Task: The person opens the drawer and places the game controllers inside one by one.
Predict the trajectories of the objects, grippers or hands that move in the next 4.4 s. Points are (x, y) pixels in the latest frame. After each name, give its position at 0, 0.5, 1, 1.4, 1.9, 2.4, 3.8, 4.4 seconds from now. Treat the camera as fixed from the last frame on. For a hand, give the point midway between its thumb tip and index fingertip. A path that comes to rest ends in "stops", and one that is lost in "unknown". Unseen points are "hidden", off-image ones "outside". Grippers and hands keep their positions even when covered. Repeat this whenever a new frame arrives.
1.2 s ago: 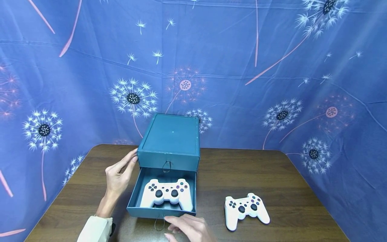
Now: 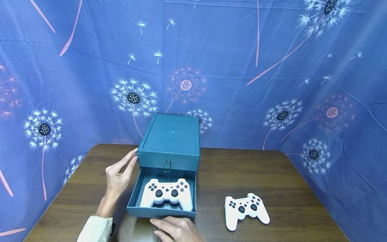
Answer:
white game controller: (167, 192) (167, 189) (168, 186) (168, 183) (169, 179) (169, 175) hidden hidden
teal drawer: (163, 200) (164, 197) (165, 195) (165, 193) (166, 189) (166, 185) (168, 177) (168, 174)
right hand: (154, 230) (156, 226) (156, 224) (157, 219) (158, 213) (159, 205) (162, 189) (164, 184)

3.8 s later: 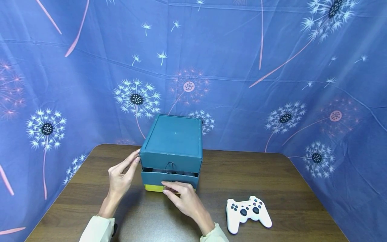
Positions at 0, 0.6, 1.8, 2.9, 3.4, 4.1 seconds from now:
yellow drawer: (162, 188) (162, 188) (169, 187) (169, 190) (168, 193) (167, 198)
right hand: (164, 190) (166, 185) (169, 195) (165, 202) (164, 212) (162, 222)

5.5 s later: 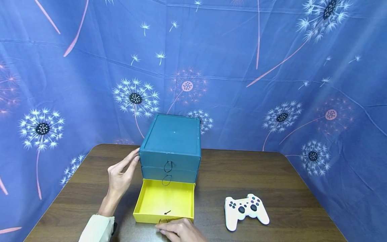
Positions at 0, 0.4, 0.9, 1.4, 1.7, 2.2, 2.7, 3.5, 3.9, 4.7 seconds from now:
right hand: (160, 232) (160, 235) (160, 237) (170, 237) (183, 235) (207, 222) (231, 218) (265, 213) (269, 212) (265, 213)

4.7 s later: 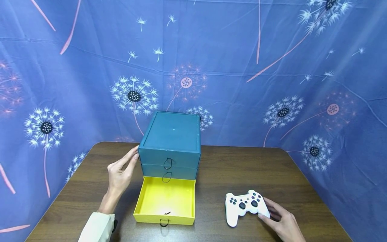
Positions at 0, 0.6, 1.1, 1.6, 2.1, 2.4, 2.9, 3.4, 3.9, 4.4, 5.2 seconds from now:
white game controller: (246, 203) (246, 203) (244, 204) (243, 203) (238, 198) (232, 197) (219, 195) (206, 194) (192, 195) (181, 195) (174, 194)
right hand: (266, 209) (265, 208) (264, 210) (263, 210) (258, 206) (253, 204) (240, 202) (227, 201) (212, 201) (201, 201) (193, 200)

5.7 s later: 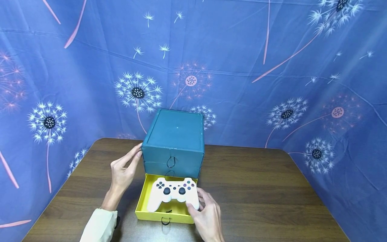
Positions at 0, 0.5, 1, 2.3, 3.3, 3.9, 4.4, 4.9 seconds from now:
white game controller: (174, 190) (172, 192) (170, 193) (170, 197) (170, 197) (170, 197) (171, 193) (171, 190)
right hand: (193, 198) (190, 198) (188, 200) (186, 201) (164, 231) (162, 230) (164, 226) (164, 220)

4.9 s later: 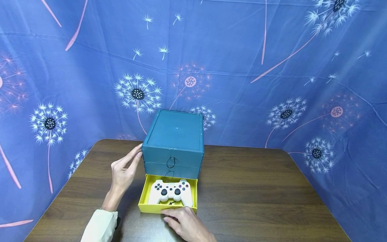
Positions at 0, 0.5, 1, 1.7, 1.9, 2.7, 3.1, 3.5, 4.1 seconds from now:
yellow drawer: (169, 195) (169, 193) (170, 190) (170, 188) (171, 187) (171, 184) stops
white game controller: (171, 190) (171, 186) (172, 183) (172, 180) (172, 180) hidden hidden hidden hidden
right hand: (164, 220) (165, 213) (165, 208) (167, 202) (167, 201) (168, 193) (168, 191) stops

